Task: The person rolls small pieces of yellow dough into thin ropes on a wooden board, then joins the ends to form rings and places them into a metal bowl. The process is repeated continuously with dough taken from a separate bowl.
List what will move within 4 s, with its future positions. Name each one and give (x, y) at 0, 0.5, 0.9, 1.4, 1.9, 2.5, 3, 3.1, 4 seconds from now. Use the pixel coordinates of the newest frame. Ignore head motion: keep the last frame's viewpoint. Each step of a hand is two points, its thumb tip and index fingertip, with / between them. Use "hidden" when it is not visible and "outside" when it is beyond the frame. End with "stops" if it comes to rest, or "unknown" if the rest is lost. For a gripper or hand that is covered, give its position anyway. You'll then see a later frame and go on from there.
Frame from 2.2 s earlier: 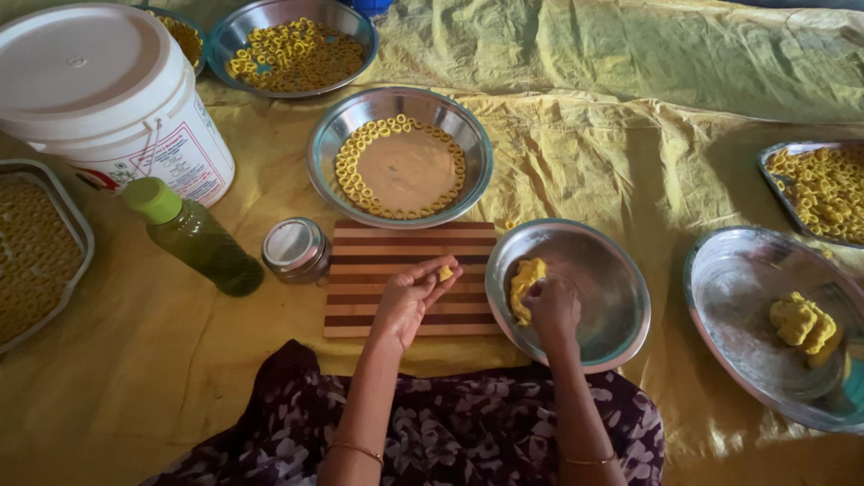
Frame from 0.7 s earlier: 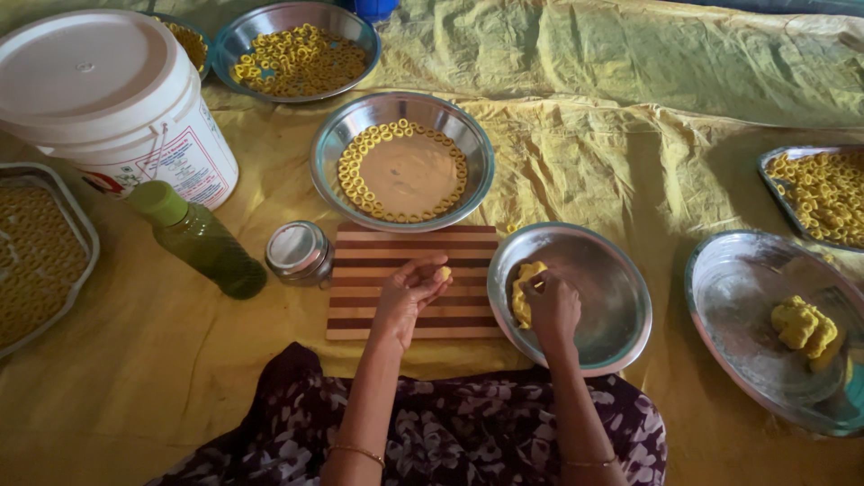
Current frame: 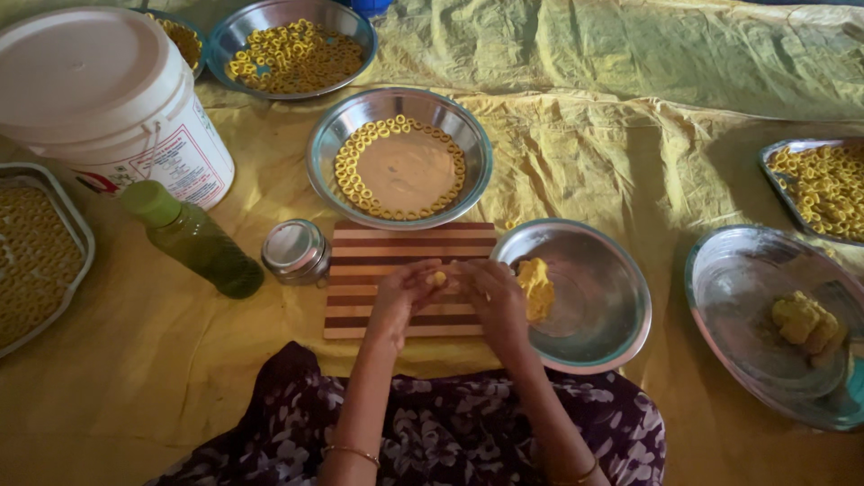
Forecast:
small yellow dough piece: (439, 279) (443, 286) (441, 285) (443, 283) (431, 279) (421, 279) (396, 286) (390, 287) hidden
left hand: (433, 275)/(438, 263) (441, 279)/(446, 268) (446, 282)/(444, 271) (443, 281)/(442, 274) (425, 275)/(435, 266) (410, 262)/(429, 258) (393, 255)/(410, 241) (387, 257)/(405, 240) (411, 284)/(461, 263)
right hand: (462, 284)/(459, 265) (457, 290)/(457, 281) (454, 290)/(454, 277) (455, 286)/(459, 280) (521, 282)/(523, 278) (531, 297)/(533, 299) (511, 309)/(520, 308) (506, 310)/(521, 302) (448, 254)/(482, 204)

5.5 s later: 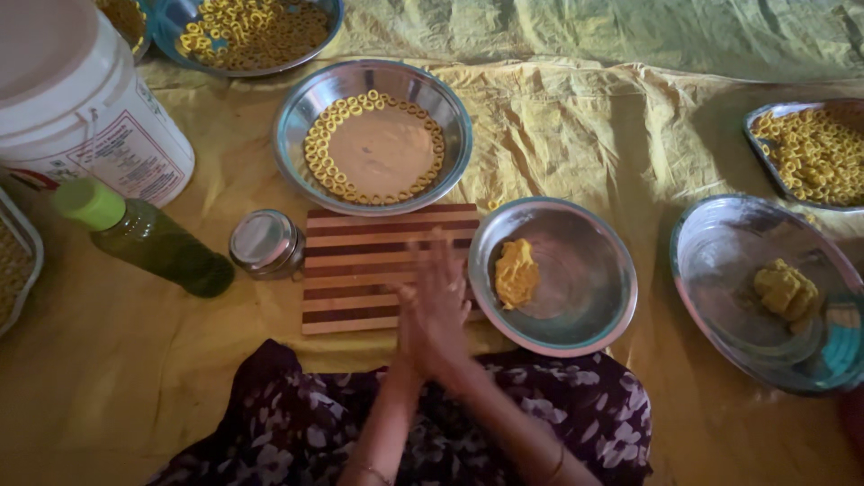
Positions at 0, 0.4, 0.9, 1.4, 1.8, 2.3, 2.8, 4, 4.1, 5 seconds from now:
left hand: (401, 284)/(443, 257) (406, 292)/(440, 266) (393, 290)/(423, 263) (388, 290)/(442, 259) (387, 291)/(438, 262) (392, 291)/(429, 263) (394, 283)/(458, 267) (403, 285)/(453, 264) (408, 287)/(442, 261) (386, 281)/(452, 262)
right hand: (406, 293)/(428, 245) (393, 303)/(410, 254) (394, 293)/(415, 258) (418, 274)/(441, 232) (402, 283)/(434, 238) (412, 279)/(437, 236) (440, 253)/(459, 220) (425, 267)/(445, 233) (409, 274)/(429, 246) (447, 257)/(464, 222)

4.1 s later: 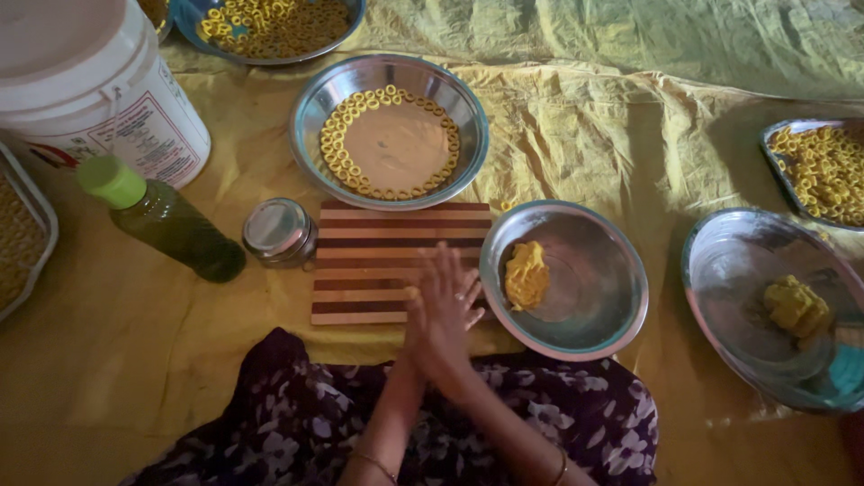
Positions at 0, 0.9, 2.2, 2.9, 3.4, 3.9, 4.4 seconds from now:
small yellow dough piece: hidden (442, 319) (433, 286) (442, 321) (444, 320) (445, 319) (432, 310)
left hand: (421, 282)/(455, 258) (400, 275)/(466, 259) (307, 254)/(348, 216) (412, 270)/(478, 265) (417, 278)/(462, 263) (398, 279)/(467, 266) (398, 282)/(455, 262)
right hand: (423, 269)/(443, 242) (462, 254)/(480, 220) (432, 292)/(433, 281) (440, 260)/(454, 222) (449, 254)/(467, 219) (441, 255)/(460, 216) (435, 261)/(456, 221)

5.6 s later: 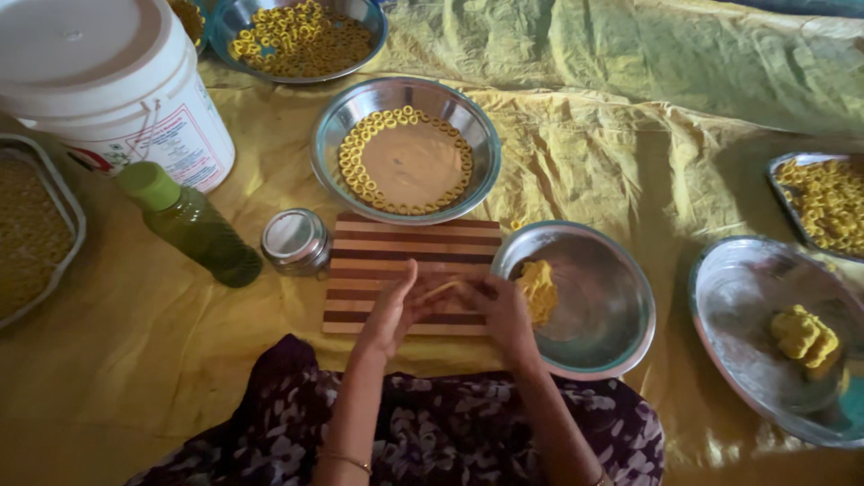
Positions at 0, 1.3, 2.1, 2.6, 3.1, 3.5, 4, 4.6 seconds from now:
small yellow dough piece: (440, 289) (448, 280) (454, 276) (447, 277) (443, 278) (440, 273) (425, 263) (384, 171)
left hand: (411, 263)/(443, 266) (444, 286)/(445, 275) (452, 286)/(442, 255) (447, 280)/(445, 266) (437, 278)/(437, 282) (427, 275)/(439, 273) (418, 261)/(427, 265) (389, 177)/(385, 175)
right hand: (459, 290)/(457, 281) (461, 288)/(462, 276) (466, 282)/(469, 273) (489, 271)/(488, 265) (529, 289)/(515, 275) (519, 289)/(505, 278) (511, 278)/(499, 267) (431, 287)/(421, 282)

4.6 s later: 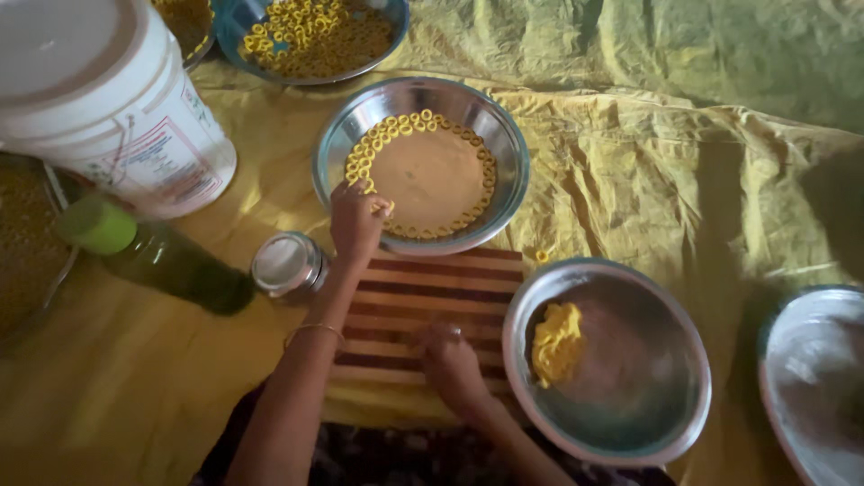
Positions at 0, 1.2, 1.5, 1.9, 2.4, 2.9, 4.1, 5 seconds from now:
small yellow dough piece: (382, 207) (404, 218) (401, 219) (400, 221) (401, 221) (399, 220) hidden hidden
left hand: (388, 213)/(384, 210) (398, 205)/(395, 214) (396, 203)/(401, 211) (397, 220)/(400, 212) (395, 212)/(396, 217) (392, 208)/(395, 212) (498, 201)/(501, 204) (348, 304)/(347, 291)
right hand: (427, 348)/(416, 341) (440, 340)/(430, 334) (442, 339)/(431, 332) (441, 339)/(433, 333) (439, 341)/(433, 336) (438, 341)/(430, 337) (440, 341)/(430, 333) (557, 371)/(568, 366)

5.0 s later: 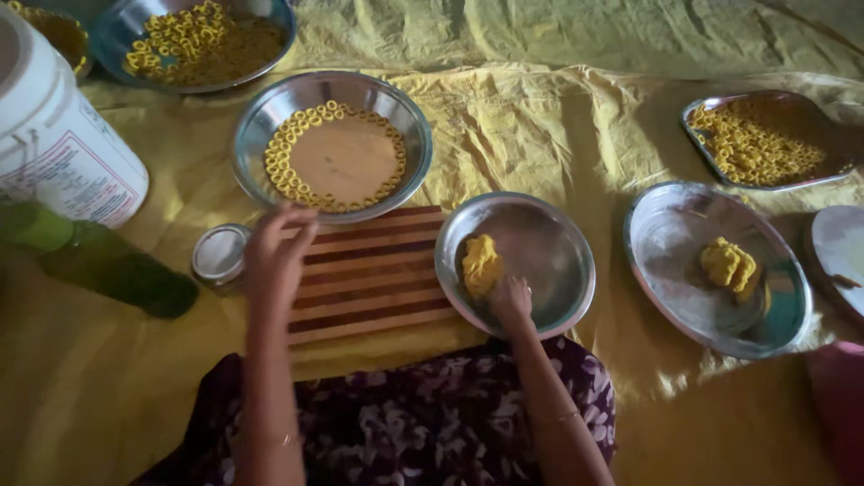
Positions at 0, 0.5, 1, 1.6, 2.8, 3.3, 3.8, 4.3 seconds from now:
left hand: (311, 227)/(307, 220) (130, 291)/(123, 280) (207, 262)/(199, 242) outside (293, 319)/(304, 314) (311, 317)/(320, 313) (321, 314)/(332, 309) (327, 322)/(356, 297)
right hand: (490, 289)/(498, 285) (512, 276)/(511, 273) (512, 274)/(515, 265) (574, 268)/(570, 258) (509, 289)/(511, 286) (512, 283)/(520, 275) (495, 296)/(500, 284) (358, 370)/(351, 363)

